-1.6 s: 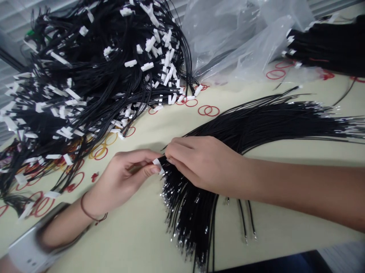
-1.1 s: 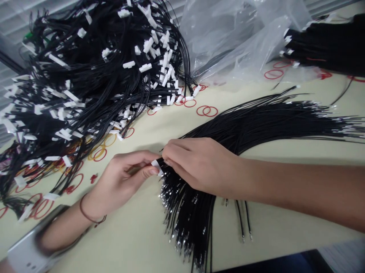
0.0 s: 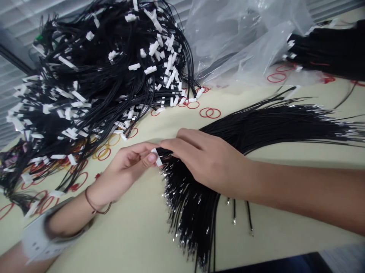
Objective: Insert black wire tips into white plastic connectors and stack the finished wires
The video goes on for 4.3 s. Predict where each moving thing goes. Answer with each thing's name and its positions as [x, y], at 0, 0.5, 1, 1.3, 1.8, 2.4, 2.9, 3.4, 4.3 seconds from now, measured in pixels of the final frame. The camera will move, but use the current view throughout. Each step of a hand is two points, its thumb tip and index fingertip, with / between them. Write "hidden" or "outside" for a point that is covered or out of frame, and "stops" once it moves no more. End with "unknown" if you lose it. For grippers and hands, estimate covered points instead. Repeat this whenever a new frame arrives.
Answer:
left hand: [159, 154]/[168, 155] [160, 156]/[168, 156] [163, 161]/[171, 158] [162, 155]/[168, 153] [160, 153]/[164, 149] [160, 154]/[165, 151] [164, 154]/[166, 153] stops
right hand: [178, 153]/[166, 153] [178, 154]/[166, 149] [178, 158]/[161, 155] [178, 164]/[180, 168] [188, 154]/[183, 159] [178, 149]/[182, 154] [178, 149]/[183, 155] [179, 151]/[184, 157] [180, 152]/[182, 158]

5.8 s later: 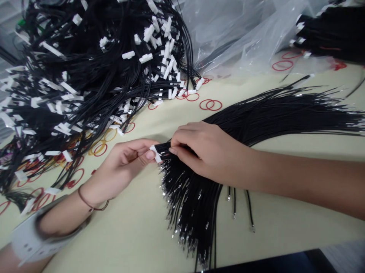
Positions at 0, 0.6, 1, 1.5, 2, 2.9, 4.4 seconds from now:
left hand: [163, 152]/[172, 148] [160, 159]/[165, 160] [160, 152]/[170, 149] [162, 155]/[167, 157] [159, 156]/[161, 156] [157, 150]/[166, 148] [155, 146]/[161, 144]
right hand: [173, 147]/[180, 153] [178, 153]/[178, 157] [177, 148]/[178, 153] [172, 149]/[176, 153] [169, 153]/[172, 156] [175, 145]/[172, 149] [182, 140]/[187, 148]

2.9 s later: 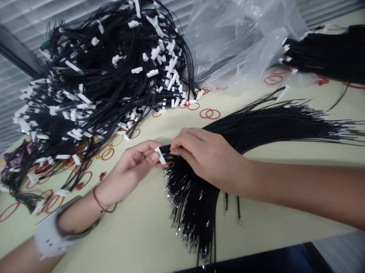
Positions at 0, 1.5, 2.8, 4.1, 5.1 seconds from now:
right hand: [180, 149]/[176, 153] [185, 145]/[190, 153] [185, 148]/[191, 156] [189, 153]/[181, 157] [190, 156]/[186, 161]

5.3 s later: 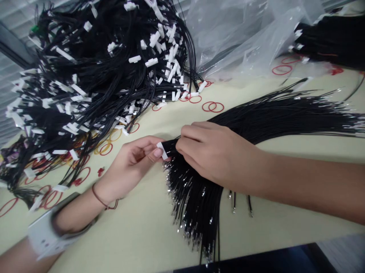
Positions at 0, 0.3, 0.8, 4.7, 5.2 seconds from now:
left hand: [165, 152]/[172, 147] [165, 150]/[173, 146] [167, 153]/[172, 150] [251, 141]/[245, 118] [245, 137]/[247, 118]
right hand: [190, 153]/[187, 156] [186, 148]/[183, 154] [181, 154]/[180, 158] unknown

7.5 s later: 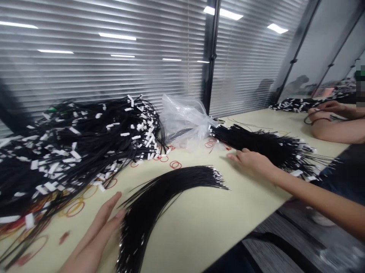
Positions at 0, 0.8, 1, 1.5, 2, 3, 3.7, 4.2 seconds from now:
black wire harness with white connectors: hidden hidden [121, 148] [150, 61] [151, 163] [138, 193] [129, 189] [131, 192]
left hand: [118, 201]/[121, 191] [111, 187]/[112, 177] [105, 178]/[104, 170] [126, 193]/[130, 187] [139, 210]/[144, 198] [131, 195]/[134, 192] [129, 195]/[127, 187] [130, 196]/[129, 192]

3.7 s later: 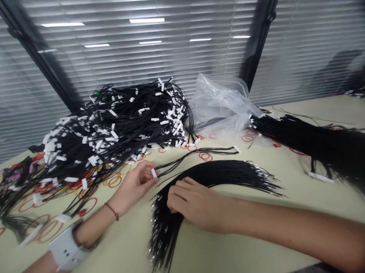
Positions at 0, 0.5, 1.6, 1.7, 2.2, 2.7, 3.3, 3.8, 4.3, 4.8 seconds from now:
black wire harness with white connectors: [159, 171] [162, 175] [167, 182] [167, 182] [169, 186] [169, 184] [170, 185] [170, 188] stops
left hand: [159, 177]/[158, 169] [161, 179]/[160, 175] [168, 190]/[169, 182] [169, 190]/[169, 182] [172, 193]/[174, 186] [173, 190]/[174, 183] [172, 191]/[175, 183] [171, 191]/[176, 186] stops
right hand: [178, 204]/[175, 210] [178, 185]/[179, 189] [182, 180]/[183, 186] [181, 181]/[183, 187] [179, 184]/[180, 190] [181, 181]/[180, 186] [182, 184]/[183, 188] [181, 187]/[179, 191] [181, 190]/[180, 195] [181, 190]/[182, 195]

